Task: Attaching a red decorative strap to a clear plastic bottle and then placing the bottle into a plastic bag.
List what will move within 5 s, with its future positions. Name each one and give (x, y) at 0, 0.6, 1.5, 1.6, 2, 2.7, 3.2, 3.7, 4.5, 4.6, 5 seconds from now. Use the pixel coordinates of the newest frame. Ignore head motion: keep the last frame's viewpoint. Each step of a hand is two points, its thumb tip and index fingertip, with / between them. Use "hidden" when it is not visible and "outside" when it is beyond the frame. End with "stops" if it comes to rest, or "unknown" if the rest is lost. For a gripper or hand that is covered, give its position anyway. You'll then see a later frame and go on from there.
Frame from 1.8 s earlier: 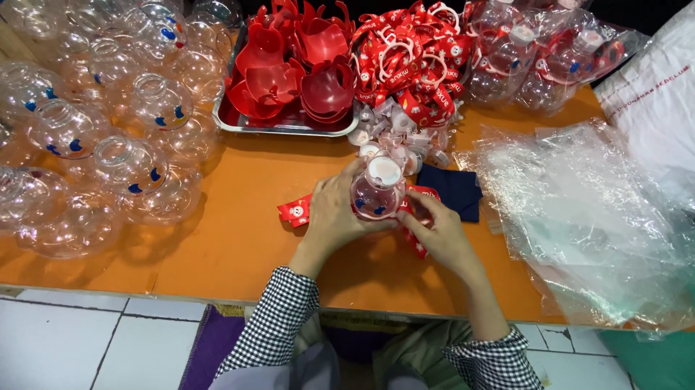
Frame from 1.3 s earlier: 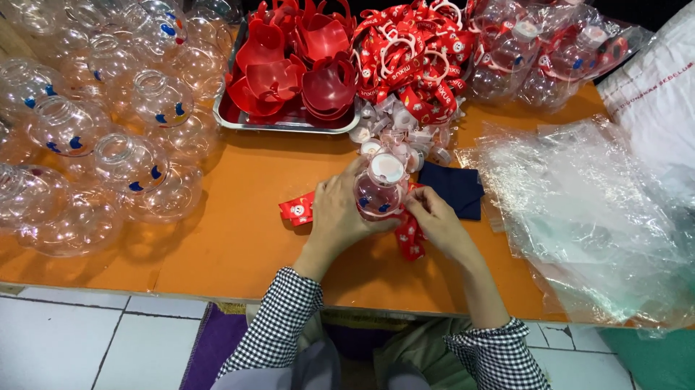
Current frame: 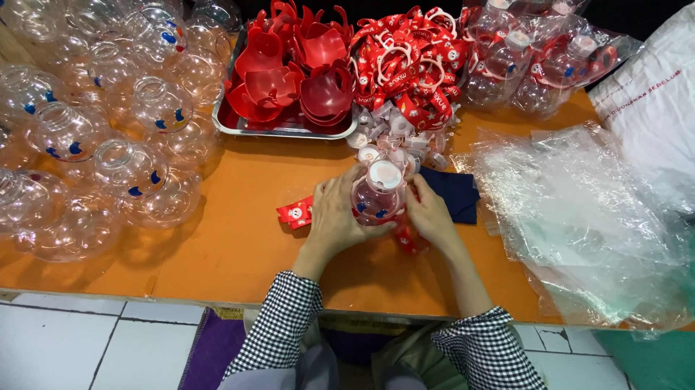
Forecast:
clear snowman-shaped plastic bottle with white cap: (377, 198) (376, 196) (377, 198) (378, 198) (379, 199) (392, 190) (368, 180) (322, 161) (293, 142) (288, 142) (295, 154)
red printed lanyard strap: (407, 225) (413, 217) (340, 190) (340, 192) (339, 198) (349, 190) (407, 195) (421, 178) (350, 189) stops
clear plastic bag: hidden hidden hidden hidden hidden hidden hidden hidden hidden (549, 195) (533, 188)
left hand: (393, 228)/(362, 164) (369, 233)/(347, 152) (343, 193)/(333, 204) (342, 192)/(332, 203) (343, 198)/(345, 185) (350, 220)/(322, 159) (371, 231)/(350, 146) (325, 212)/(298, 125) (311, 175)/(260, 119) (308, 178)/(255, 119) (298, 195)/(265, 135)
right hand: (405, 186)/(399, 186) (381, 220)/(395, 168) (363, 226)/(386, 164) (363, 226)/(386, 163) (365, 226)/(386, 165) (388, 209)/(410, 180) (390, 241)/(399, 158) (470, 186)/(457, 157) (472, 182)/(488, 166) (492, 178)/(510, 164) (500, 189)/(510, 181)

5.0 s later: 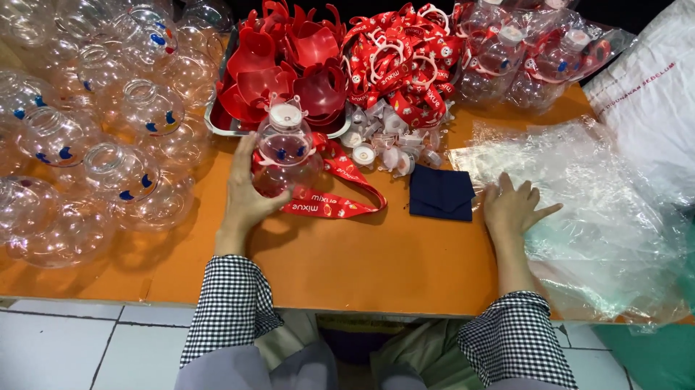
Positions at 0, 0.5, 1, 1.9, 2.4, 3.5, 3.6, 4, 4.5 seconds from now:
clear snowman-shaped plastic bottle with white cap: (287, 154) (281, 153) (281, 153) (281, 153) (281, 153) (281, 153) (281, 153) (276, 144) (253, 70)
red printed lanyard strap: (339, 192) (326, 194) (326, 194) (326, 194) (326, 194) (326, 194) (326, 194) (329, 184) (303, 162)
clear plastic bag: (527, 184) (479, 159) (395, 218) (369, 239) (378, 238) (370, 242) (370, 242) (364, 243) (367, 221)
left hand: (291, 195)/(257, 136) (288, 185)/(239, 141) (330, 218)/(328, 203) (303, 230)/(298, 206) (348, 275)/(332, 229) (277, 186)/(232, 153) (299, 182)/(230, 127) (307, 152)/(249, 120) (295, 74)/(193, 25)
right hand: (494, 186)/(504, 178) (451, 183)/(460, 176) (390, 248)/(394, 226) (442, 242)/(431, 234) (427, 232)/(433, 216) (436, 233)/(444, 218) (427, 233)/(431, 218) (389, 238)/(398, 217) (356, 239)/(380, 198)

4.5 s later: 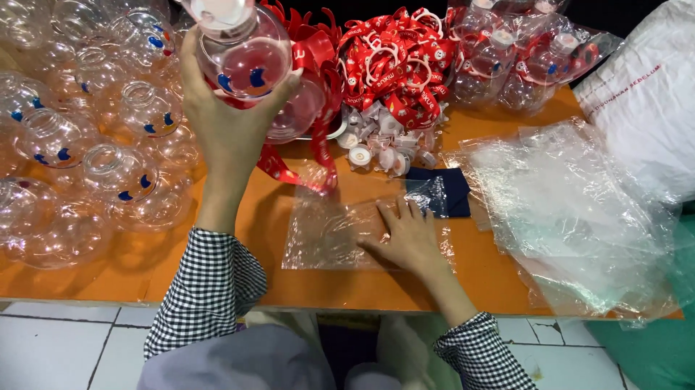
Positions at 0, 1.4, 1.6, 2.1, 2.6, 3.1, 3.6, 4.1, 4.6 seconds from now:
clear snowman-shaped plastic bottle with white cap: (256, 74) (330, 200) (329, 206) (341, 209) (325, 192) (326, 178) (326, 173) (283, 159) (301, 166)
red printed lanyard strap: (309, 163) (357, 179) (350, 180) (357, 185) (356, 181) (355, 164) (353, 170) (354, 164) (398, 167)
clear plastic bag: (367, 222) (371, 257) stops
left hand: (296, 78)/(197, 29) (358, 228)/(318, 169) (352, 243)/(316, 175) (355, 246)/(324, 173) (333, 218)/(288, 159) (321, 187)/(308, 164) (338, 209)/(310, 167) (295, 186)/(268, 145) (315, 197)/(285, 154)
right hand: (355, 239)/(379, 199) (358, 165)/(347, 153) (342, 168)/(304, 148) (338, 166)/(325, 169) (341, 162)/(329, 161) (350, 144)/(346, 140) (349, 146)/(351, 157) (379, 183)/(373, 181) (459, 172)/(450, 172)

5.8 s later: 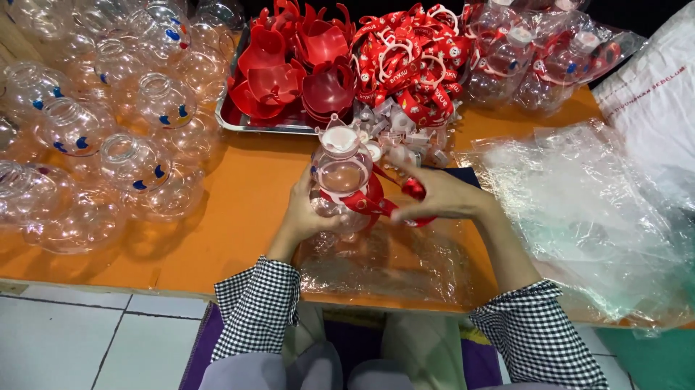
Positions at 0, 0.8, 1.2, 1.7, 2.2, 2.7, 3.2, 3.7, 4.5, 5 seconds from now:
clear snowman-shaped plastic bottle with white cap: (344, 180) (357, 192) (363, 194) (351, 187) (359, 191) (369, 202) (363, 194) (369, 194) (460, 187) (478, 207)
red printed lanyard strap: (393, 198) (402, 186) (392, 196) (390, 187) (388, 198) (389, 215) (385, 208) (373, 214) (487, 211) (501, 240)
clear plastic bag: (384, 251) (384, 251) (384, 251) (384, 251) (384, 251) (384, 251) (384, 251) (384, 251) (386, 245) (366, 225)
left hand: (353, 221)/(334, 165) (364, 235)/(345, 164) (368, 237)/(350, 164) (333, 210)/(344, 169) (351, 224)/(351, 180) (369, 244)/(363, 183) (367, 238)/(352, 173) (372, 235)/(352, 165) (350, 204)/(346, 183) (347, 263)/(328, 212)
right hand: (384, 222)/(384, 155) (408, 185)/(391, 168) (403, 181)/(389, 164) (403, 192)/(391, 152) (404, 157)/(399, 179) (405, 136)/(375, 163) (403, 157)/(384, 131) (347, 187)/(374, 142) (517, 171)/(524, 158) (535, 207)/(526, 197)

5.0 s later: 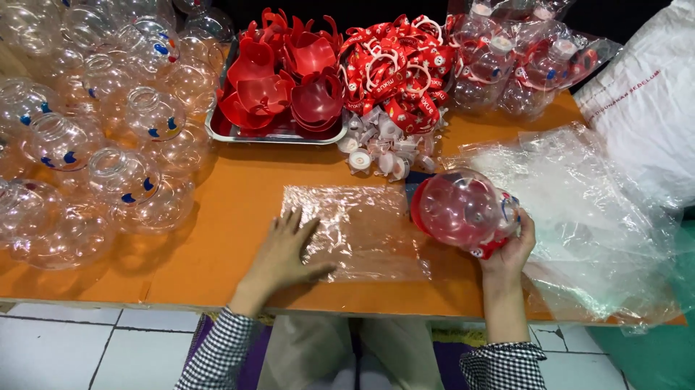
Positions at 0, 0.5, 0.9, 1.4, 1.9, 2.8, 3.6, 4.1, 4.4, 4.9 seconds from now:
clear snowman-shaped plastic bottle with white cap: (465, 211) (462, 213) (443, 218) (432, 213) (430, 218) (428, 219) (427, 220) stops
red printed lanyard strap: (489, 244) (486, 247) (471, 243) (461, 240) (460, 246) (457, 248) stops
clear plastic bag: (353, 233) (327, 221) (321, 221) (316, 224) (321, 226) (293, 234) (322, 214) (332, 228) (334, 225) (336, 223)
left hand: (336, 271)/(317, 221) (335, 241)/(334, 209) (378, 238)/(376, 227) (368, 229)/(371, 222) (372, 238)/(372, 228) (366, 235)/(363, 232) (391, 210)/(390, 206) (407, 223)/(403, 191) (415, 233)/(412, 199) (410, 262)/(410, 192)
right hand: (520, 210)/(511, 201) (519, 210)/(505, 202) (495, 207)/(492, 200) (478, 199)/(471, 196) (483, 207)/(478, 204) (477, 207)/(469, 205) (481, 209)/(475, 206) stops

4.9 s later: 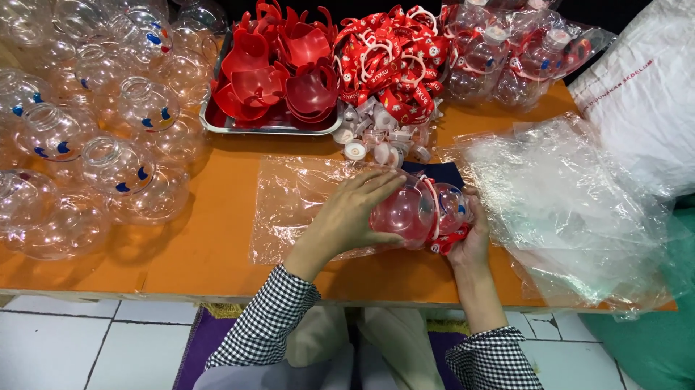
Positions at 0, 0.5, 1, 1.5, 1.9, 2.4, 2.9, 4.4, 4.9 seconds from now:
clear snowman-shaped plastic bottle with white cap: (419, 212) (419, 215) (419, 216) (418, 212) (414, 211) (406, 212) (404, 213) (391, 197) (391, 192)
red printed lanyard strap: (448, 237) (446, 239) (447, 237) (445, 237) (443, 236) (435, 247) (433, 249) (423, 245) (423, 247)
clear plastic bag: (330, 210) (325, 209) (328, 213) (328, 211) (328, 208) (314, 194) (310, 182) (313, 140) (318, 125)
left hand: (403, 248)/(403, 179) (391, 259)/(405, 184) (398, 258)/(408, 188) (402, 253)/(411, 183) (401, 251)/(409, 183) (380, 252)/(398, 179) (373, 252)/(402, 185) (375, 234)/(336, 201) (380, 225)/(363, 222)
right hand: (471, 198)/(469, 193) (465, 200)/(465, 192) (469, 198)/(468, 192) (468, 199)/(467, 193) (465, 198)/(465, 192) (448, 202)/(434, 191) (437, 206)/(425, 191) (436, 195)/(414, 201) (442, 196)/(417, 194)

